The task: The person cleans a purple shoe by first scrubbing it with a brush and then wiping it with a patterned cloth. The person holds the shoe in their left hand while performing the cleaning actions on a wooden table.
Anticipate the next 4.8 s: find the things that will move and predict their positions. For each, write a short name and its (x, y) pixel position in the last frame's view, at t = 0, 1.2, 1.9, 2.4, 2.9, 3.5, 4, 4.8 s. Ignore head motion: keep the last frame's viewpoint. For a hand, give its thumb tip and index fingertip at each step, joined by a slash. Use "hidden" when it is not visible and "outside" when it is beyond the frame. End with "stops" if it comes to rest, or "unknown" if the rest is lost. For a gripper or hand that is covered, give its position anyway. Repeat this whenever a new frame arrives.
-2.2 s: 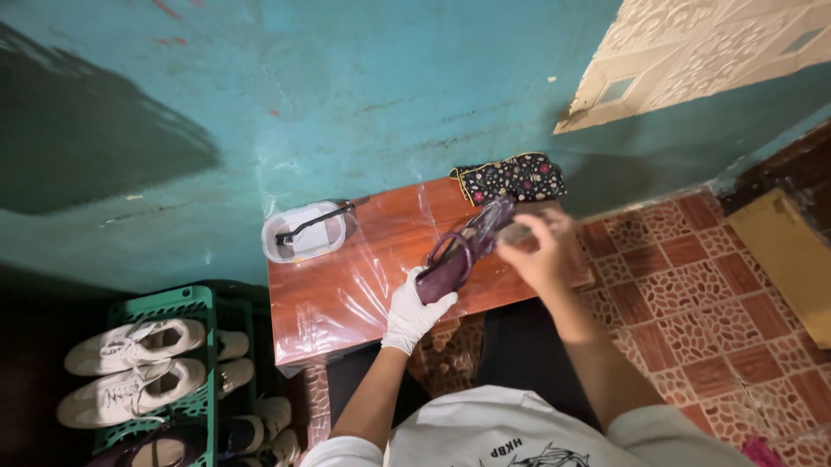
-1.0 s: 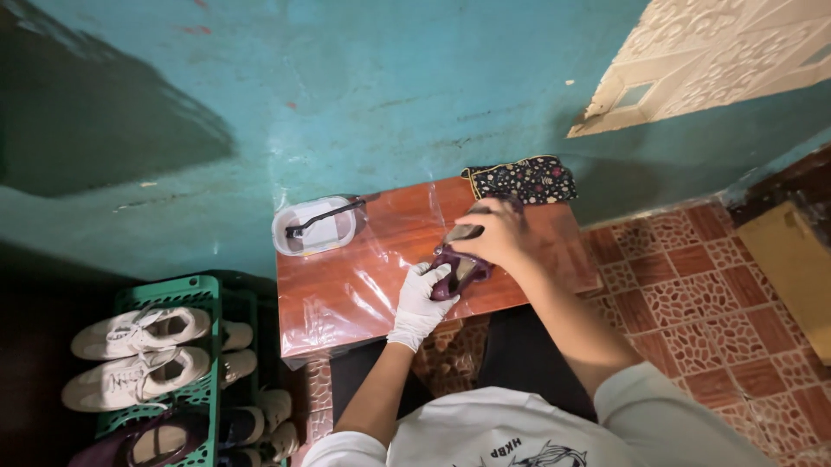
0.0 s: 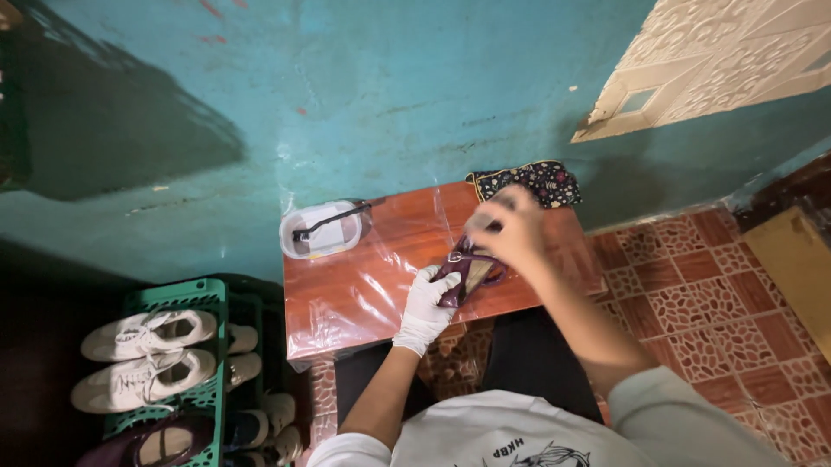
dark scrubbing brush: (491, 221) (520, 217) (513, 259) (523, 249) (506, 248) (509, 230) (512, 214) (508, 224)
left hand: (462, 272)/(449, 270) (459, 270)/(446, 269) (457, 270)/(445, 268) (458, 270)/(442, 270) (460, 270)/(442, 267) (478, 292)/(454, 272) (466, 305)/(451, 273) (470, 308)/(459, 275)
right hand: (472, 234)/(478, 210) (502, 228)/(516, 209) (494, 274)/(505, 249) (504, 262)/(516, 239) (487, 266)/(495, 240) (493, 248)/(500, 223) (492, 233)/(504, 208) (486, 243)/(500, 218)

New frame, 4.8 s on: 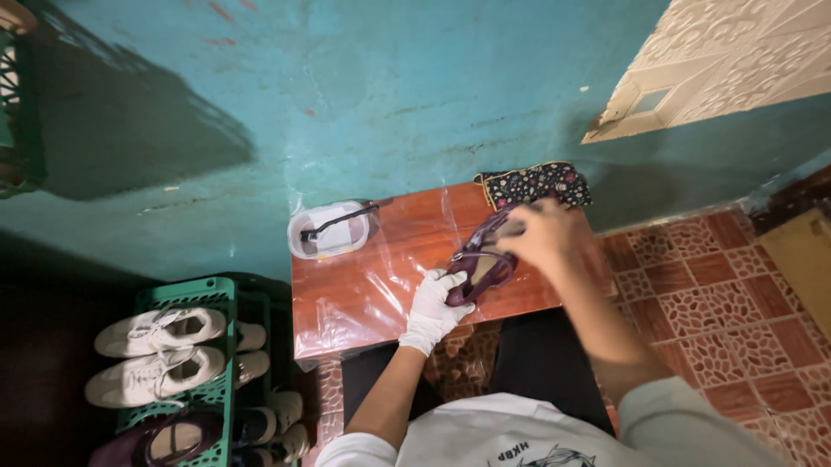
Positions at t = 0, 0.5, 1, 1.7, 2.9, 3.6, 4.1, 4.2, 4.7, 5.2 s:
dark scrubbing brush: (515, 224) (516, 234) (541, 218) (543, 249) (532, 249) (535, 242) (531, 233) (521, 237) (522, 223) (517, 211)
right hand: (493, 244)/(508, 218) (498, 253)/(506, 228) (514, 234)/(534, 215) (517, 265)/(529, 240) (509, 263)/(524, 237) (513, 255)/(534, 234) (513, 243)/(534, 223) (500, 248)/(523, 226) (499, 241)/(523, 222) (500, 227)/(527, 197)

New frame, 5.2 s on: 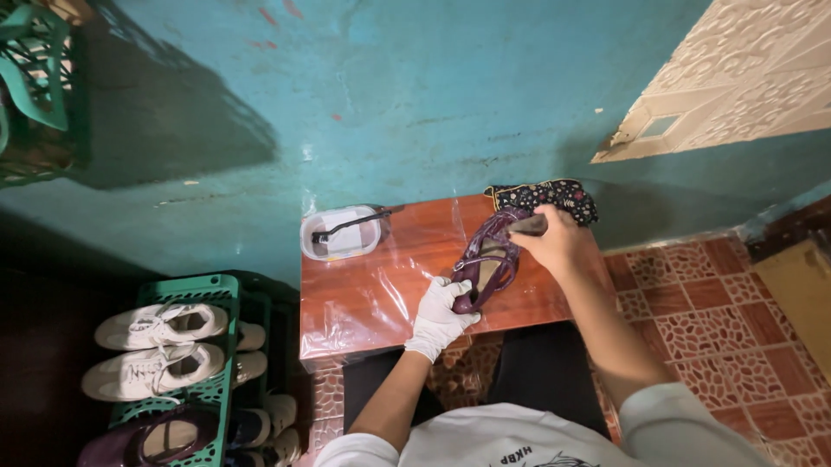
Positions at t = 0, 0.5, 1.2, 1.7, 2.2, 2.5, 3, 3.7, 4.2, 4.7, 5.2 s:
dark scrubbing brush: (528, 226) (516, 221) (568, 235) (544, 255) (521, 279) (505, 298) (525, 267) (502, 265) stops
left hand: (480, 317)/(468, 287) (480, 318)/(471, 286) (469, 305)/(469, 278) (473, 319)/(470, 274) (475, 321)/(475, 279) (472, 320)/(479, 278) (478, 321)/(479, 291) (480, 324)/(475, 286) (479, 325)/(474, 292) (479, 323)/(473, 294) (467, 306)/(481, 296)
right hand: (512, 240)/(539, 212) (498, 235)/(519, 205) (550, 248)/(583, 219) (530, 276)/(559, 239) (504, 297)/(526, 260) (492, 323)/(510, 278) (513, 285)/(531, 249) (490, 286)/(500, 246) (491, 285)/(499, 247) (489, 286)/(495, 246) (489, 278)/(496, 236)

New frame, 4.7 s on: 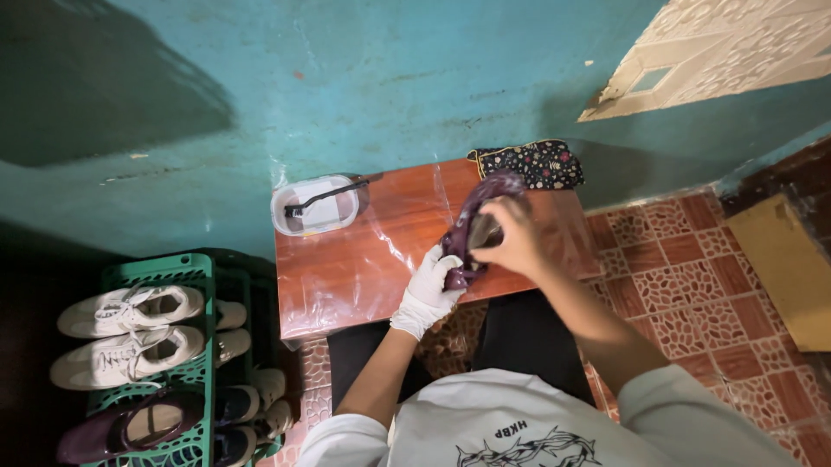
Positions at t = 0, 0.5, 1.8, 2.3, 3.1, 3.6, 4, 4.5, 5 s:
purple flat shoe: (478, 228) (476, 241) (475, 245) (479, 235) (489, 224) (481, 231) (443, 220) (371, 225) (360, 229)
dark scrubbing brush: (483, 230) (487, 225) (494, 186) (462, 182) (411, 175) (420, 173) stops
black floral cloth: (528, 165) (528, 165) (528, 165) (528, 165) (528, 165) (519, 165) (533, 161) (500, 192) (407, 273)
left hand: (466, 291)/(459, 262) (453, 275)/(468, 265) (449, 283)/(467, 266) (448, 284)/(467, 263) (447, 286)/(464, 266) (463, 279)/(456, 256) (413, 276)/(379, 245) (350, 304)/(308, 276) (355, 309)/(298, 281)
right hand: (475, 254)/(481, 211) (476, 246)/(483, 201) (517, 183)/(488, 177) (475, 191)/(472, 161) (396, 208)/(436, 154) (523, 154)/(530, 133) (529, 183)/(515, 161) (504, 211)/(461, 201) (402, 306)/(383, 302)

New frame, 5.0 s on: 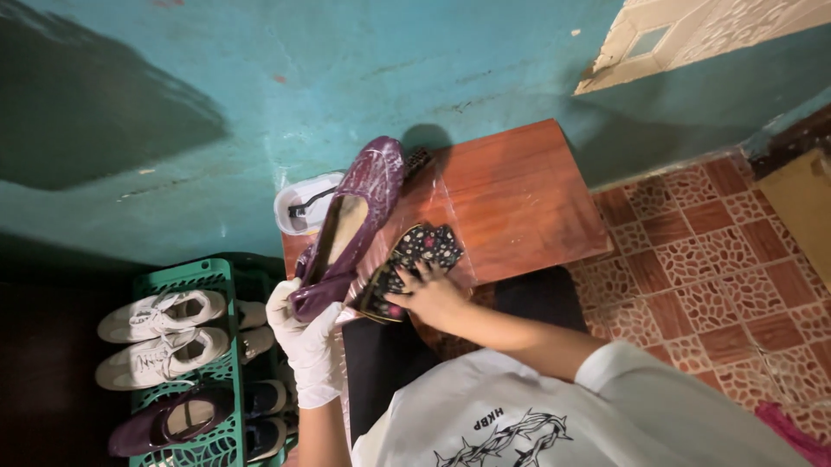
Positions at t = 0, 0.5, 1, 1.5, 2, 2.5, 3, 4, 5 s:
purple flat shoe: (351, 228) (338, 227) (323, 233) (343, 234) (361, 233) (436, 218) (440, 216) (443, 222) (440, 212)
black floral cloth: (410, 266) (565, 185) (395, 266) (536, 176) (450, 240) (550, 217) (549, 206) (496, 176) (537, 220)
left hand: (351, 306)/(294, 283) (337, 306)/(282, 287) (315, 318)/(264, 298) (335, 312)/(289, 290) (357, 303)/(316, 286) (424, 273)/(426, 262) (439, 268)/(415, 250) (439, 266)/(411, 257) (434, 263)/(408, 255)
right hand: (407, 299)/(388, 297) (563, 213)/(543, 190) (398, 302)/(372, 298) (543, 203)/(515, 183) (458, 272)/(427, 257) (551, 245)/(528, 230) (528, 215)/(524, 203) (478, 184)/(471, 162) (568, 220)/(601, 198)

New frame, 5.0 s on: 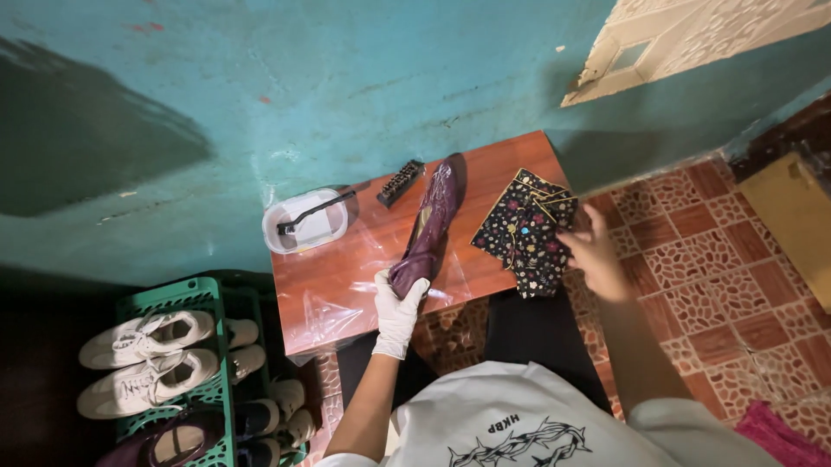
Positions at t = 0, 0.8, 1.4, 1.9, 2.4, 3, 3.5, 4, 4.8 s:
black floral cloth: (527, 231) (507, 219) (494, 207) (509, 218) (503, 205) (469, 187) (456, 223) (475, 215) (462, 223)
right hand: (557, 230)/(589, 207) (506, 225)/(519, 201) (502, 206)/(500, 183) (503, 229)/(511, 195) (509, 201)/(514, 184) (472, 177)/(448, 167) (463, 231)/(443, 222) (486, 207)/(467, 186) (468, 247)/(443, 234)

